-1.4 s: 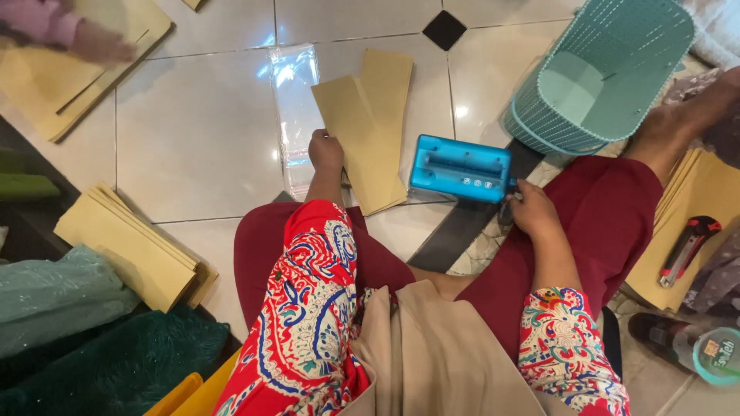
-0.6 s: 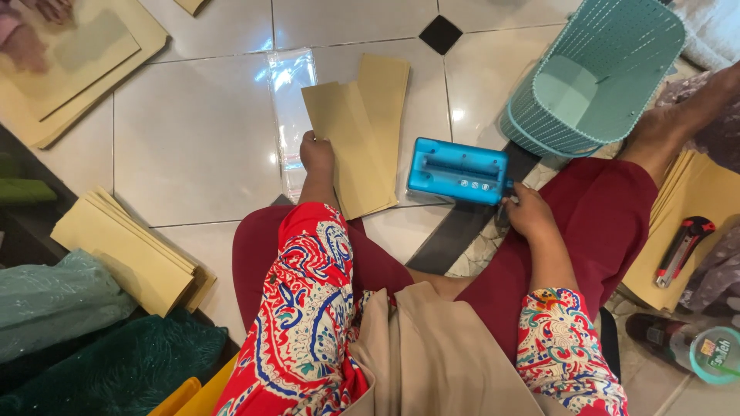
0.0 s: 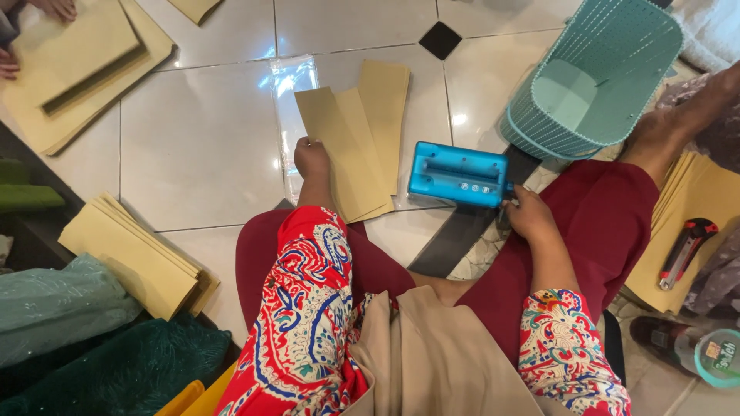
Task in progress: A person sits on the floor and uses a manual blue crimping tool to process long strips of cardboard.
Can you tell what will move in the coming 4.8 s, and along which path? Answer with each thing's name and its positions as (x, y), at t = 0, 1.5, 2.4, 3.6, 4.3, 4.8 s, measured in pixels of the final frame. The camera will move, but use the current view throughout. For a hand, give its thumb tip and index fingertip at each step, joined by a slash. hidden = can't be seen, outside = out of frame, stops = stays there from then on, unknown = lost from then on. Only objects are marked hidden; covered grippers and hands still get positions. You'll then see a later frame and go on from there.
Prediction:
tan cardboard strip: (339, 155) (347, 154) (325, 116) (441, 94) (477, 101) (474, 117)
left hand: (315, 142)/(311, 139) (324, 140)/(320, 141) (306, 115)/(299, 103) (419, 74)/(417, 56) (448, 131)/(446, 134) (450, 135)/(451, 136)
right hand: (505, 200)/(510, 188) (505, 199)/(509, 187) (529, 190)/(528, 197) (462, 143)/(464, 148) (491, 145)/(489, 137) (492, 149)/(489, 137)

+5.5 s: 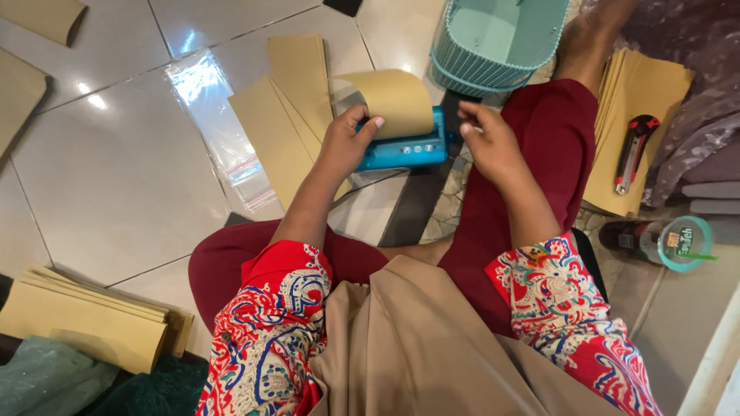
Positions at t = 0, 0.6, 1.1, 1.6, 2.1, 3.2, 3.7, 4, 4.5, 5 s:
left hand: (378, 120)/(379, 120) (380, 116)/(380, 118) (380, 114)/(380, 115) (381, 111)/(381, 112) (381, 112)/(380, 115) (423, 172)/(432, 157) (420, 166)/(432, 154) stops
right hand: (463, 126)/(460, 104) (430, 171)/(448, 132) (426, 170)/(449, 137) (427, 169)/(447, 144) (429, 171)/(450, 155) (438, 166)/(452, 162) (445, 179)/(451, 161) (455, 180)/(456, 164) (465, 172)/(465, 156) (468, 136)/(470, 123)

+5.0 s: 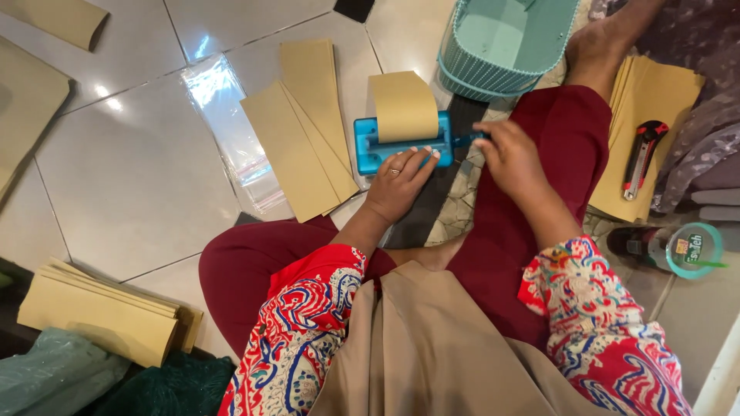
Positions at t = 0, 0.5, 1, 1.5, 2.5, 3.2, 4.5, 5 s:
right hand: (474, 141)/(476, 128) (465, 105)/(465, 97) (462, 154)/(459, 142) (467, 184)/(467, 169) (461, 98)/(462, 96) (463, 183)/(464, 168) (461, 112)/(456, 106) (464, 180)/(460, 165)

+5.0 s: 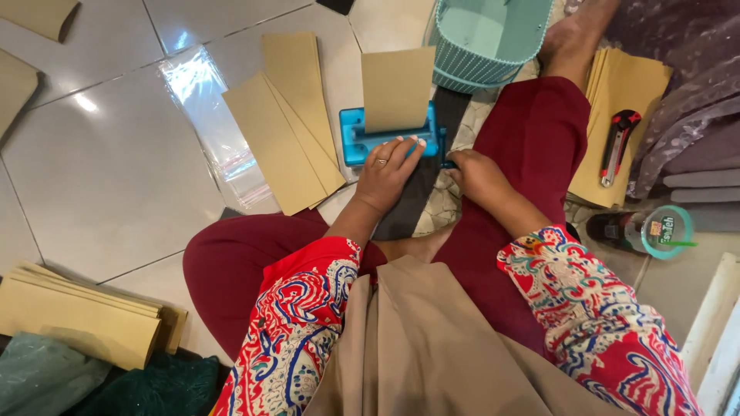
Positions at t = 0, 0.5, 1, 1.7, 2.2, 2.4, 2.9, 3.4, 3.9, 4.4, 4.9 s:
right hand: (450, 171)/(445, 157) (460, 146)/(461, 134) (448, 86)/(450, 91) (445, 165)/(444, 150) (458, 162)/(459, 151) (462, 130)/(462, 125) (449, 85)/(450, 90) (444, 124)/(438, 119) (448, 169)/(448, 154) (464, 143)/(460, 142) (451, 81)/(453, 83)

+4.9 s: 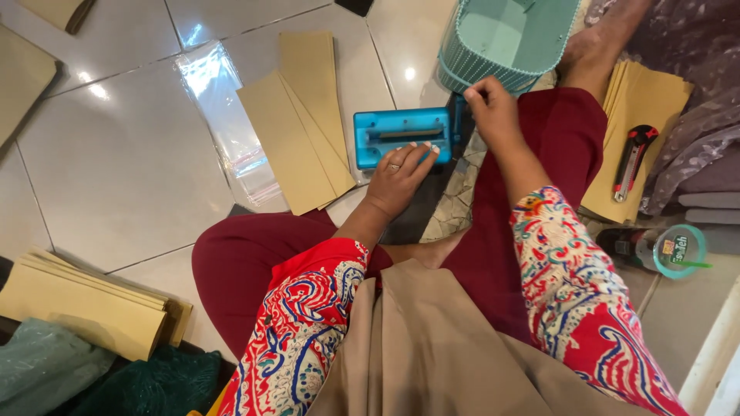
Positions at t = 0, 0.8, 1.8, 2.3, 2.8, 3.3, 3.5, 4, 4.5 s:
tan cardboard strip: (287, 142) (287, 142) (287, 142) (287, 142) (287, 142) (289, 147) (275, 140) (309, 79) (406, 55)
left hand: (426, 163)/(436, 151) (426, 164)/(438, 152) (427, 162)/(438, 150) (428, 166)/(438, 155) (282, 136)/(245, 122) (279, 148)/(251, 135) (269, 140)/(246, 132) (289, 73)/(280, 54) (385, 110)/(379, 115)
right hand: (468, 88)/(470, 89) (455, 176)/(458, 163) (477, 128)/(470, 137) (461, 96)/(453, 107) (467, 105)/(469, 101) (448, 108)/(446, 92) (451, 115)/(445, 102) (393, 127)/(389, 101) (436, 98)/(437, 98)

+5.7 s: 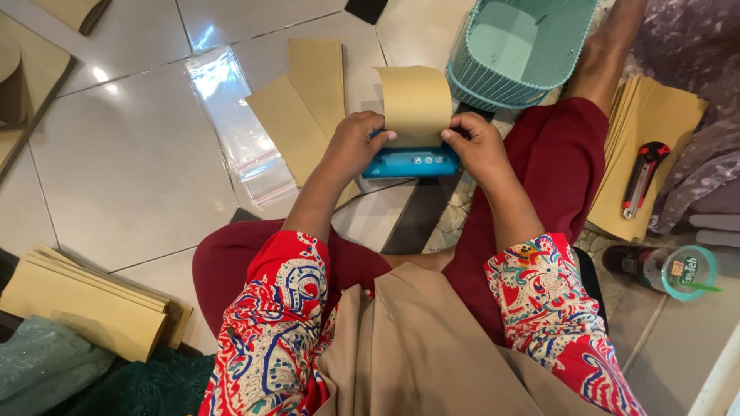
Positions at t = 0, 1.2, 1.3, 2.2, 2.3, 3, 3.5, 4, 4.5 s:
blue hand-crank crimping tool: (412, 157) (414, 152) (414, 152) (412, 152) (412, 152) (409, 170) (402, 174) stops
tan cardboard strip: (415, 104) (412, 112) (412, 113) (412, 112) (412, 111) (410, 128) (405, 135) stops
left hand: (393, 132)/(386, 134) (395, 129)/(384, 133) (395, 129)/(383, 134) (393, 129)/(385, 134) (393, 130)/(384, 135) (388, 149)/(381, 147) (403, 191)/(401, 167) (428, 201)/(440, 189) (431, 208)/(443, 195)
right hand: (443, 131)/(443, 127) (451, 183)/(463, 123) (450, 179)/(465, 117) (445, 181)/(456, 146) (446, 179)/(462, 151) (440, 195)/(462, 191) (446, 205)/(456, 189) (455, 202)/(457, 189) (456, 221)/(459, 210)

